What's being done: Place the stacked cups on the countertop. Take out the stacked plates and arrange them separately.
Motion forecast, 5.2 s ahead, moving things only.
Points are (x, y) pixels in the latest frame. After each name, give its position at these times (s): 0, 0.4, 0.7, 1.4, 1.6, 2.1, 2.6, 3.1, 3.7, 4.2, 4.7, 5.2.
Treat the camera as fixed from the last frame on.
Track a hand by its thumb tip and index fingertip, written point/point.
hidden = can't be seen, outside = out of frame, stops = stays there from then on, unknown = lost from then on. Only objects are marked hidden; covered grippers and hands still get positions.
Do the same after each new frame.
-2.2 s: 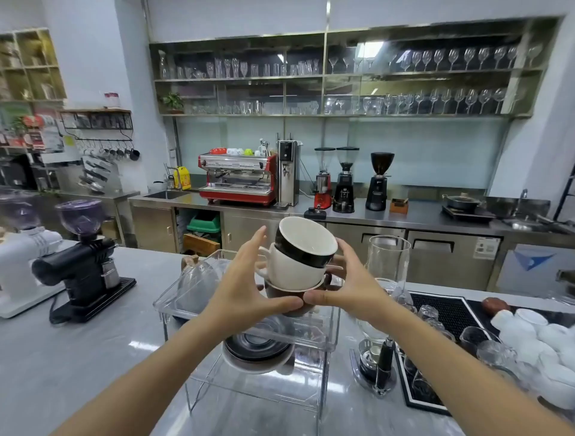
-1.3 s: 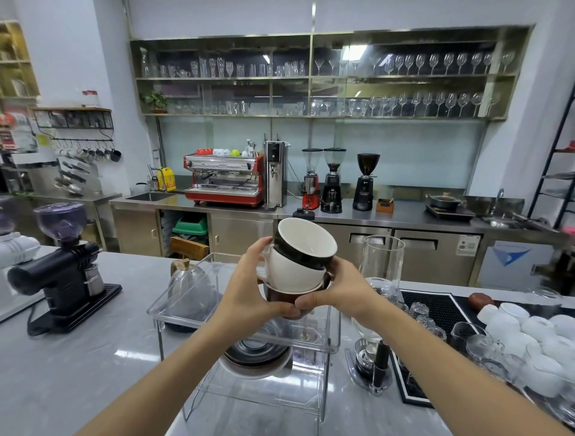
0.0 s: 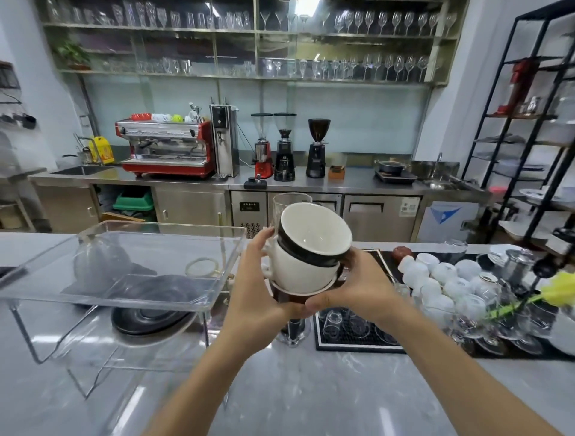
black cup with white interior: (314, 235) (306, 291) (298, 318) (285, 343) stops
white cup: (301, 271) (296, 325) (289, 351) (278, 375) stops
brown cup with white interior: (301, 298) (297, 349) (290, 374) (280, 396) (280, 396) (282, 398) (277, 397) stops
left hand: (319, 309)/(283, 233) (311, 362)/(284, 292) (307, 387)/(274, 315) (284, 400)/(262, 341) (285, 400)/(263, 340) (291, 404)/(262, 343) (286, 382)/(260, 334) (266, 412)/(246, 358) outside/(138, 385) (100, 362)/(103, 321) (113, 311)/(116, 300) (117, 307)/(114, 320)
right hand: (311, 309)/(316, 253) (305, 362)/(313, 303) (295, 385)/(306, 326) (282, 410)/(293, 350) (282, 409)/(293, 348) (285, 418)/(292, 351) (293, 384)/(319, 318) (272, 415)/(289, 346) outside/(185, 390) (128, 354)/(159, 312) (169, 301)/(181, 281) (184, 302)/(195, 286)

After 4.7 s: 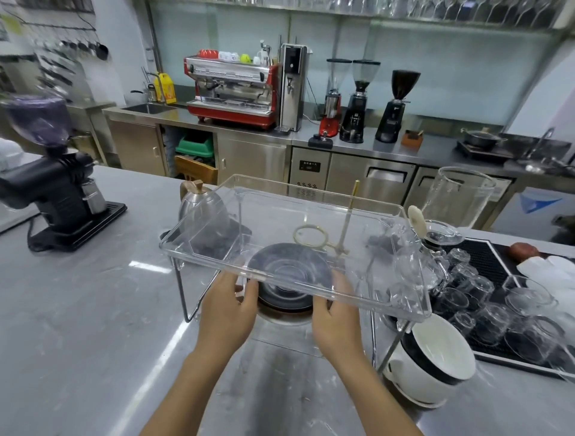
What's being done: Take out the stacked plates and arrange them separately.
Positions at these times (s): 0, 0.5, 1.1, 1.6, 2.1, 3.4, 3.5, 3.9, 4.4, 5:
black saucer: (288, 277) (288, 277) (282, 290) (259, 351) outside outside outside (533, 435) (522, 405) (521, 402)
brown saucer: (287, 314) (287, 314) (281, 335) (258, 416) outside outside outside outside outside outside
white saucer: (287, 321) (287, 321) (280, 341) (258, 423) outside outside outside outside outside outside
left hand: (253, 280)/(252, 267) (254, 276)/(252, 289) (246, 288)/(256, 278) (213, 354)/(219, 342) outside outside outside (485, 428)/(481, 415) (479, 401)/(478, 389) (483, 399)/(480, 388)
right hand: (315, 281)/(322, 259) (323, 283)/(329, 265) (319, 287)/(317, 276) (301, 352)/(305, 338) outside outside outside outside (554, 410)/(560, 389) (554, 408)/(552, 387)

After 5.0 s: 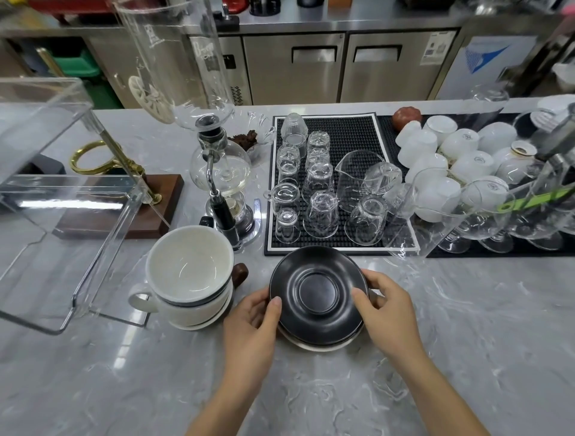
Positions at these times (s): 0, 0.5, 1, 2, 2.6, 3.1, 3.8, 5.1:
black saucer: (318, 294) (319, 294) (329, 314) (226, 390) (211, 401) (200, 407) (200, 406) (313, 416)
brown saucer: (318, 345) (319, 345) (323, 389) outside outside hidden hidden outside
white saucer: (318, 349) (317, 298) stops
left hand: (278, 300)/(277, 290) (279, 297)/(278, 301) (275, 339)/(276, 338) (123, 435)/(120, 433) outside outside outside outside
right hand: (353, 291)/(349, 272) (356, 290)/(363, 289) (369, 324)/(379, 330) (229, 428)/outside outside outside outside outside

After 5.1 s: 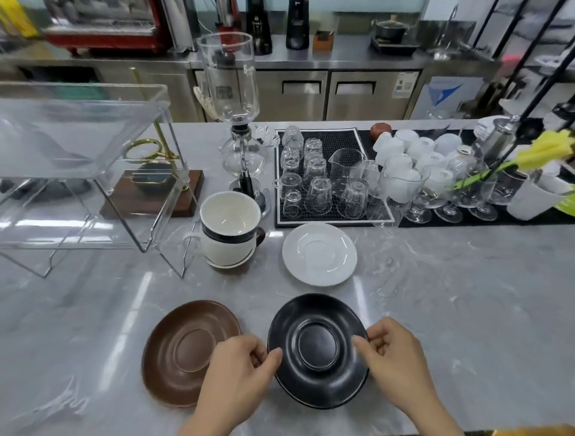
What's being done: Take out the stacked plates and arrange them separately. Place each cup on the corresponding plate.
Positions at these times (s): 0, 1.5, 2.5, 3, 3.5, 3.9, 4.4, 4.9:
black cup with white interior: (230, 217) (230, 217) (230, 217) (230, 217) (231, 217) (232, 219) (238, 211) (262, 240)
black saucer: (318, 349) (324, 349) (330, 349) stops
left hand: (282, 347)/(261, 373) (299, 348)/(278, 368) (242, 270)/(193, 228) (245, 243)/(202, 199) (241, 235)/(214, 199) (240, 237)/(214, 201) (245, 231)/(218, 186) (252, 259)/(235, 219)
right hand: (353, 341)/(365, 346) (356, 323)/(368, 315) (258, 273)/(274, 216) (244, 243)/(258, 195) (244, 240)/(241, 196) (247, 245)/(247, 203) (249, 242)/(256, 194) (273, 281)/(283, 222)

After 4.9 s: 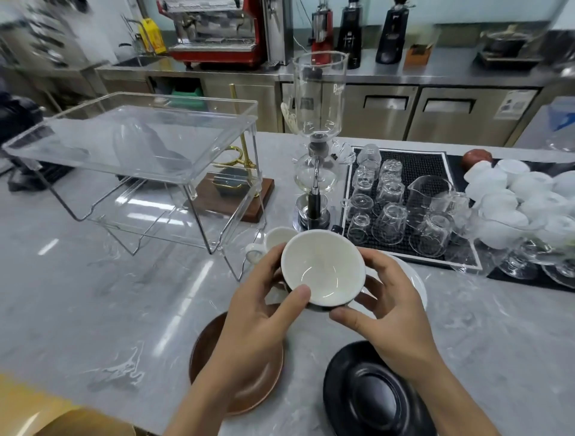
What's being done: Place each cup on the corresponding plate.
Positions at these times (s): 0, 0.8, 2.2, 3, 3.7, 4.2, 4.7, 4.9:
black cup with white interior: (323, 269) (379, 373) (382, 392) (383, 382) stops
white cup: (278, 243) (278, 243) (278, 243) (278, 243) (278, 243) (278, 243) (289, 248) (288, 247)
left hand: (311, 291)/(300, 242) (362, 406)/(361, 356) (347, 387)/(353, 364) (312, 347)/(297, 315) (273, 296)/(252, 268) (292, 279)/(251, 236) (298, 279)/(259, 234) (297, 276)/(258, 232)
right hand: (329, 318)/(350, 254) (422, 407)/(410, 359) (423, 415)/(422, 374) (368, 353)/(373, 312) (333, 297)/(334, 258) (307, 273)/(310, 226) (290, 275)/(298, 223) (288, 276)/(300, 224)

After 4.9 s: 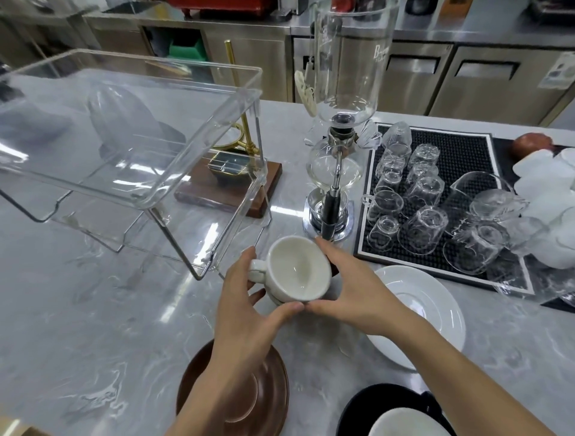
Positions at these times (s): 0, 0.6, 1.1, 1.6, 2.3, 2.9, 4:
white cup: (297, 269) (300, 266) (356, 262) (422, 281) (423, 302) stops
left hand: (308, 308)/(260, 246) (306, 305)/(257, 246) (363, 312)/(316, 244) (434, 330)/(387, 262) (427, 344)/(407, 289) (424, 346)/(399, 293) (419, 332)/(384, 273)
right hand: (296, 304)/(312, 232) (298, 306)/(319, 226) (357, 307)/(384, 218) (424, 327)/(452, 241) (424, 341)/(445, 265) (421, 342)/(446, 266) (418, 342)/(441, 257)

